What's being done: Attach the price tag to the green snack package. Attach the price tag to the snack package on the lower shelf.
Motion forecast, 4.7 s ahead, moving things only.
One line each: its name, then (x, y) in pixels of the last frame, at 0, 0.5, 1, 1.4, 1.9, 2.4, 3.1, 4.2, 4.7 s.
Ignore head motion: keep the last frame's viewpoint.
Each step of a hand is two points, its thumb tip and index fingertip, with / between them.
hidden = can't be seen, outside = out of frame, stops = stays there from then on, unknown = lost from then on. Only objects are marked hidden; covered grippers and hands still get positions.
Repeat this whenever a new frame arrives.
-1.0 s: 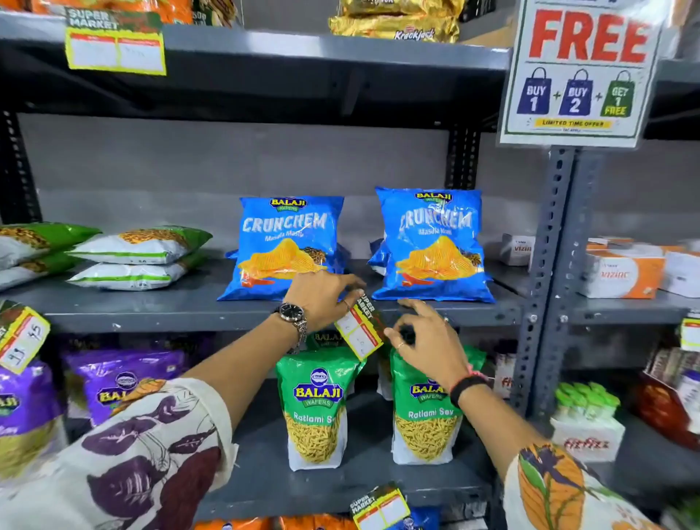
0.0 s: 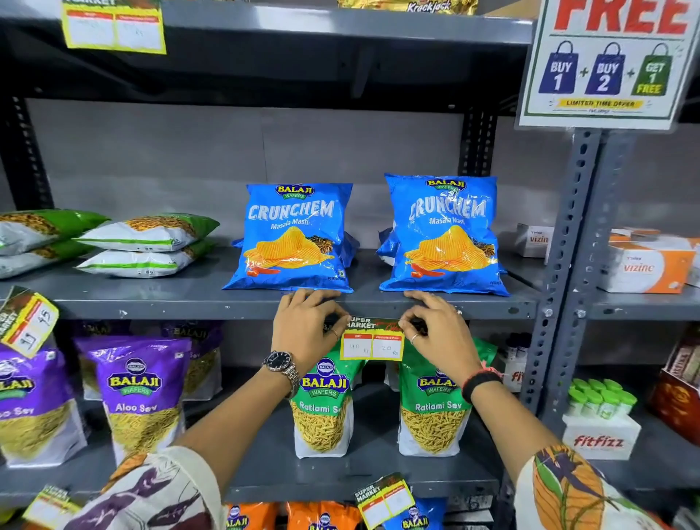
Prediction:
yellow price tag marked 40 and 20: (372, 340) (374, 325) stops
yellow supermarket price tag: (385, 500) (385, 500) (385, 500) (385, 500) (385, 500) (378, 499) (374, 503) (375, 502) (358, 500)
left hand: (348, 317)/(341, 318) (351, 302)/(341, 305) (356, 298)/(338, 295) (328, 312)/(330, 299) (349, 503)/(341, 504) (355, 486)/(348, 494) (351, 496)/(345, 497) (354, 484)/(347, 480) (202, 398)/(203, 394)
right hand: (404, 324)/(404, 327) (403, 306)/(407, 309) (394, 304)/(410, 296) (419, 315)/(416, 302) (408, 477)/(407, 459) (402, 483)/(398, 479) (399, 498)/(398, 499) (414, 489)/(407, 471) (300, 397)/(297, 390)

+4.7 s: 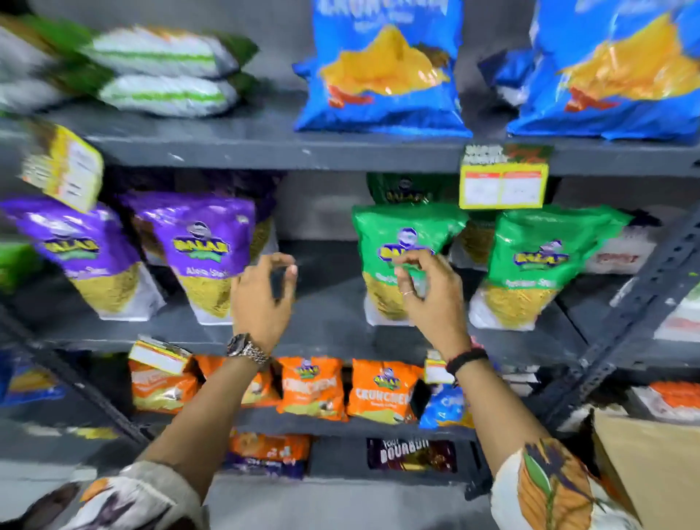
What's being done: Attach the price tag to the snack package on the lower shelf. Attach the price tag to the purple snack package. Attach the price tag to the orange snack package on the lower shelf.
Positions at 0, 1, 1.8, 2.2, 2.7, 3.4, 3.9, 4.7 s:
yellow price tag marked 99 and 45: (63, 166) (22, 160) (66, 179) (78, 180) (104, 184) (124, 176) stops
yellow supermarket price tag: (160, 355) (160, 355) (160, 355) (160, 355) (160, 355) (160, 355) (170, 357) (170, 367)
left hand: (290, 266)/(289, 262) outside outside/(0, 150) (6, 141)/outside (1, 155)/outside (128, 337)/(146, 330) (147, 335)/(147, 335) (146, 358)/(141, 356)
right hand: (402, 269)/(399, 262) (36, 117)/(45, 127) (73, 153)/(63, 155) (27, 141)/(65, 132) (105, 148)/(59, 132) (192, 374)/(199, 371) (187, 355)/(193, 359) (185, 360)/(186, 361)

